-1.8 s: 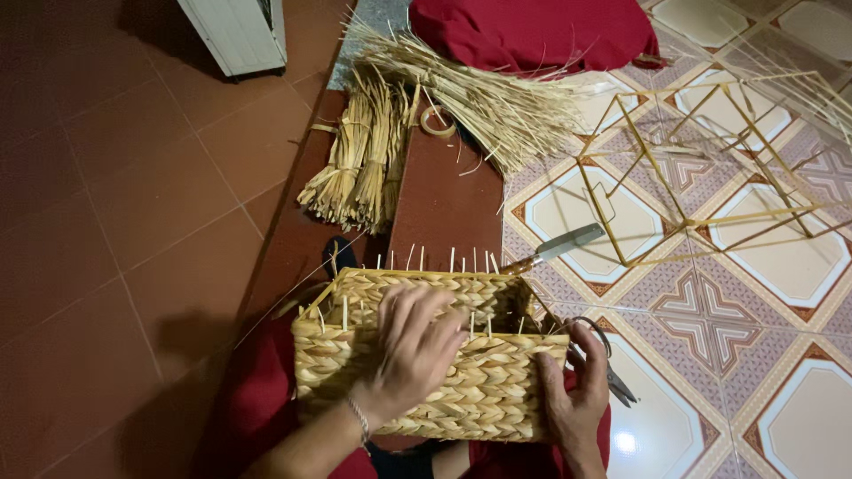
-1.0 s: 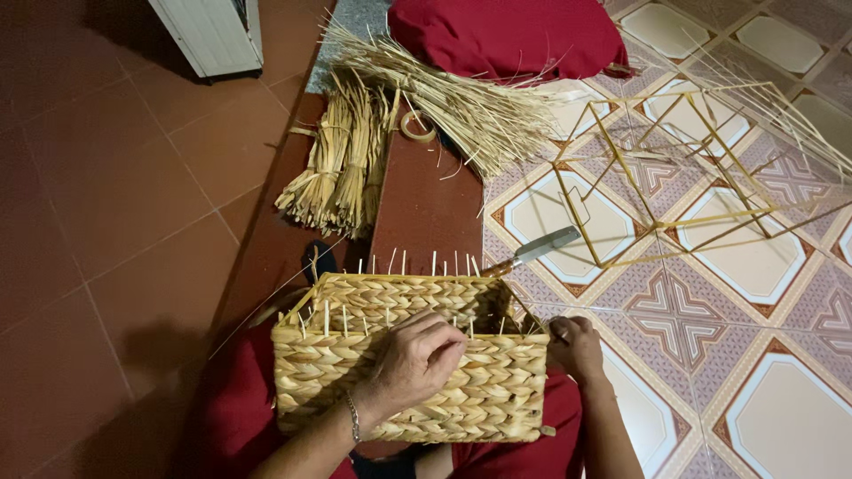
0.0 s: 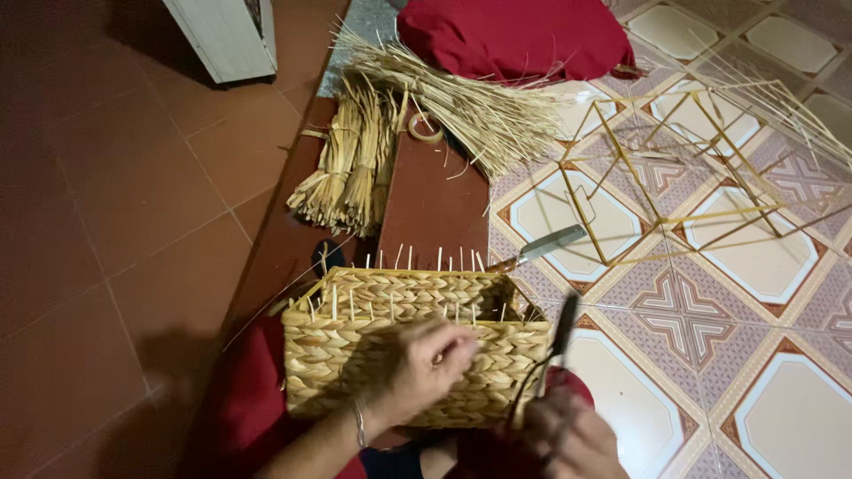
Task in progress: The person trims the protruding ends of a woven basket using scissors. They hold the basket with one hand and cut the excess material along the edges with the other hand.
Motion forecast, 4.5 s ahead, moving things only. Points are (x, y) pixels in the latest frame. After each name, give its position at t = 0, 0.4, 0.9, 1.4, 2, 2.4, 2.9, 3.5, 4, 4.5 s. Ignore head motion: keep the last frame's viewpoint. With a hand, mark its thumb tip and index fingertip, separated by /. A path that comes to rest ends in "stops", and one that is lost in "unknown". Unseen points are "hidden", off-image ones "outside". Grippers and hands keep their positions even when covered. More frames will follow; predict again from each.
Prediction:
woven rectangular basket: (417, 350) (417, 350) (417, 350) (419, 343) (413, 347) (419, 345) (422, 325) (426, 320) (427, 307) (428, 307)
large dark scissors: (554, 366) (479, 386) (526, 401) (506, 395) (502, 391) (597, 401) (577, 364) (554, 378) (473, 367) (463, 362)
left hand: (476, 341)/(476, 340) (478, 368)/(488, 369) (473, 360)/(459, 325) (470, 337)/(469, 336) (459, 342)/(458, 353) (384, 341)/(392, 353) (415, 371)/(416, 359) (438, 349)/(440, 351) (439, 318)/(438, 318) (438, 322)/(437, 319)
right hand: (516, 419)/(518, 421) (489, 442)/(494, 435) (546, 425)/(525, 379) (542, 389)/(477, 379) (528, 382)/(477, 385) (634, 411)/(569, 375) (596, 366)/(562, 337) (538, 395)/(560, 352) (468, 393)/(476, 341) (459, 385)/(462, 331)

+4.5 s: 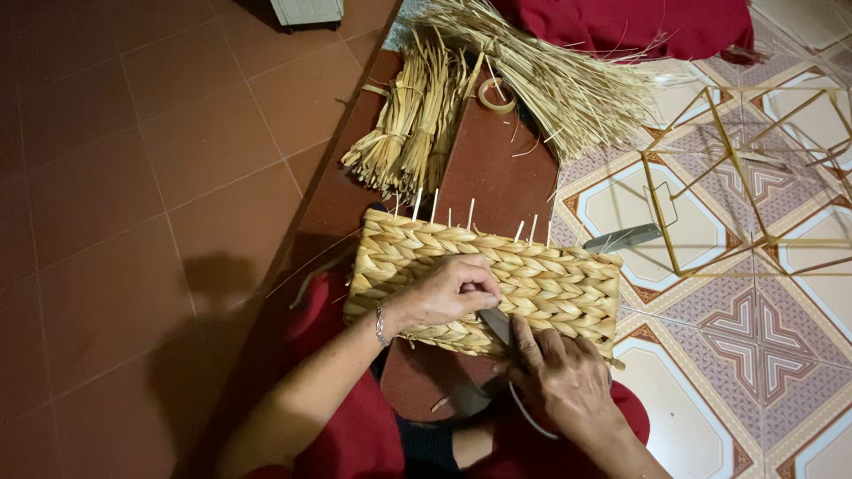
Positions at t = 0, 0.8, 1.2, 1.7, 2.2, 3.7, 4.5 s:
large dark scissors: (518, 349) (558, 354) (552, 361) (529, 350) (547, 368) (540, 328) (667, 347)
left hand: (494, 303)/(493, 300) (465, 300)/(478, 303) (468, 319)/(471, 317) (483, 315)/(478, 314) (473, 344)/(469, 350) (502, 271)/(500, 275) (491, 276)/(501, 280)
right hand: (507, 371)/(518, 317) (558, 385)/(565, 325) (542, 390)/(551, 336) (524, 384)/(526, 329) (530, 387)/(546, 338) (531, 347)/(541, 292) (650, 347)/(668, 318)

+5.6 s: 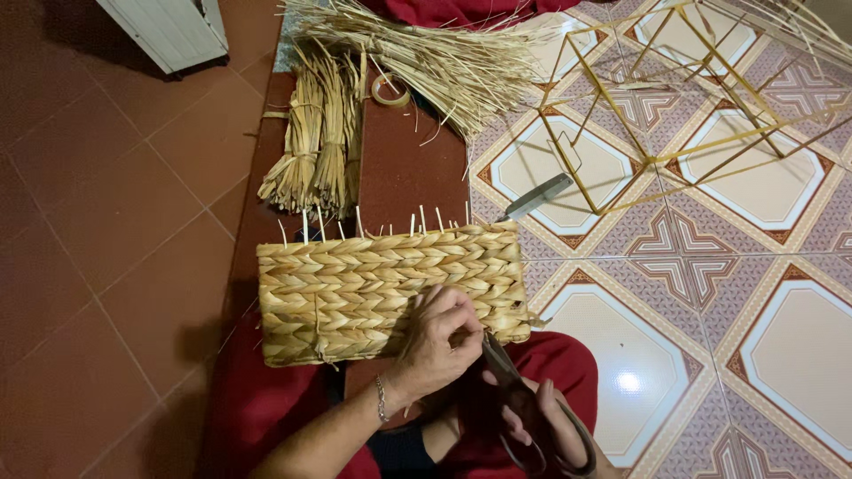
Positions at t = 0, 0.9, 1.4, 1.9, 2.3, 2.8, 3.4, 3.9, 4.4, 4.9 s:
large dark scissors: (515, 390) (531, 392) (554, 399) (546, 375) (540, 375) (540, 374) (586, 372) (436, 369) (396, 353) (376, 321)
left hand: (476, 334)/(470, 335) (483, 342)/(463, 349) (528, 322)/(523, 323) (541, 316)/(530, 311) (543, 320)/(532, 314) (547, 318)/(538, 317) (329, 286)/(332, 275) (324, 348)/(319, 325) (277, 331)/(278, 321) (297, 320)/(295, 323)
right hand: (546, 377)/(485, 377) (535, 407)/(517, 379) (542, 413)/(553, 378) (520, 383)/(548, 343) (518, 375)/(543, 336) (517, 366)/(545, 331) (563, 388)/(581, 348) (442, 399)/(437, 345) (408, 376)/(390, 329) (388, 348)/(363, 300)

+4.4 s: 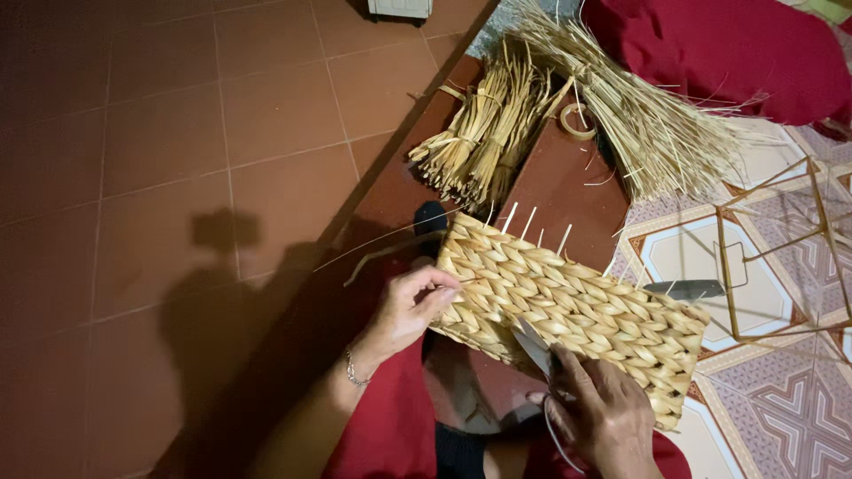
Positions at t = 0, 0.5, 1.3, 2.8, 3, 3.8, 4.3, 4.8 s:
large dark scissors: (551, 369) (543, 330) (526, 316) (538, 386) (509, 371) (486, 361) (477, 360) (474, 366)
left hand: (452, 292)/(456, 283) (466, 290)/(464, 291) (470, 281)/(467, 279) (446, 311)/(445, 311) (446, 313)/(446, 311) (448, 320)/(446, 316) (444, 319)/(442, 316) (431, 303)/(434, 305)
right hand: (549, 394)/(561, 345) (538, 358)/(545, 305) (519, 335)/(524, 284) (524, 417)/(546, 364) (502, 391)/(509, 342) (484, 380)/(485, 329) (475, 379)/(481, 326) (468, 389)/(482, 334)

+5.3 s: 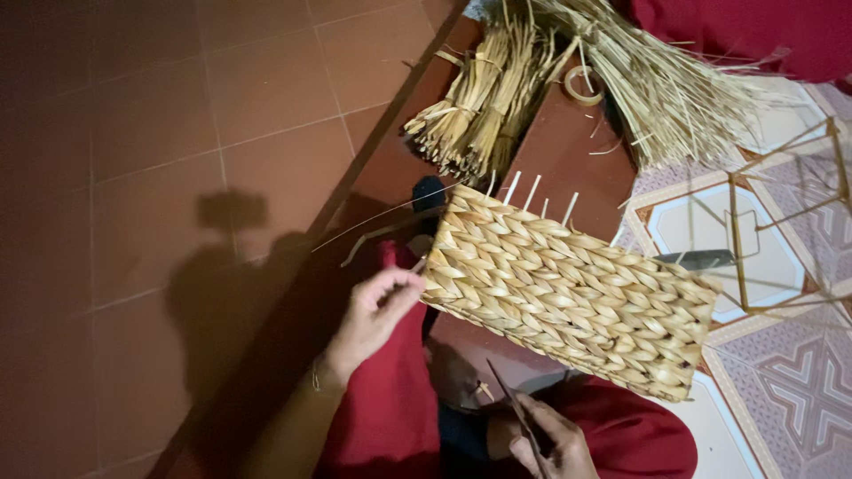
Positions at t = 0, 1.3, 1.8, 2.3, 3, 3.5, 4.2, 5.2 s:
large dark scissors: (522, 418) (575, 399) (565, 384) (566, 388) (545, 346) (539, 347) (611, 408) (612, 385)
left hand: (417, 293)/(424, 287) (496, 298)/(511, 301) (502, 297)/(498, 298) (499, 291)/(502, 290) (508, 290)/(502, 289) (511, 286)/(499, 290) (548, 316)/(552, 318) (536, 291)/(543, 295)
right hand: (511, 441)/(521, 397) (552, 426)/(584, 378) (541, 410)/(580, 359) (542, 415)/(581, 361) (531, 365)/(549, 309) (531, 366)/(544, 309) (606, 435)/(627, 380) (594, 408)/(629, 360)

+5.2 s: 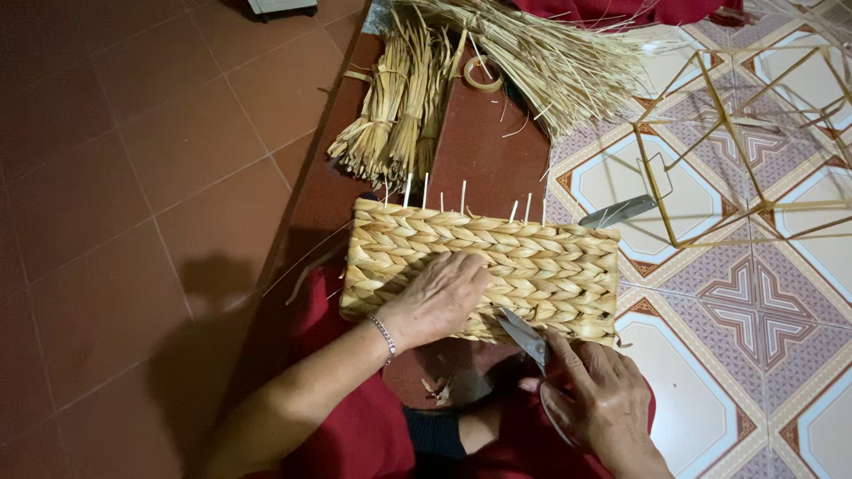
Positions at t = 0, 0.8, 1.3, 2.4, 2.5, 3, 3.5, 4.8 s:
woven rectangular basket: (481, 274) (478, 276) (478, 275) (478, 273) (478, 272) (478, 267) (470, 270) (452, 267)
large dark scissors: (545, 357) (550, 400) (585, 387) (594, 407) (589, 416) (610, 413) (655, 358) (564, 408)
left hand: (464, 284)/(471, 286) (487, 290)/(482, 293) (520, 311)/(522, 309) (495, 311)/(492, 316) (503, 311)/(503, 310) (508, 268)/(508, 236) (489, 236)/(478, 190) (382, 192)/(354, 167)
right hand: (535, 384)/(552, 330) (538, 418)/(560, 367) (566, 409)/(595, 361) (574, 430)/(599, 385) (573, 438)/(592, 396) (624, 405)/(591, 384) (649, 351)/(641, 329) (542, 430)/(561, 383)

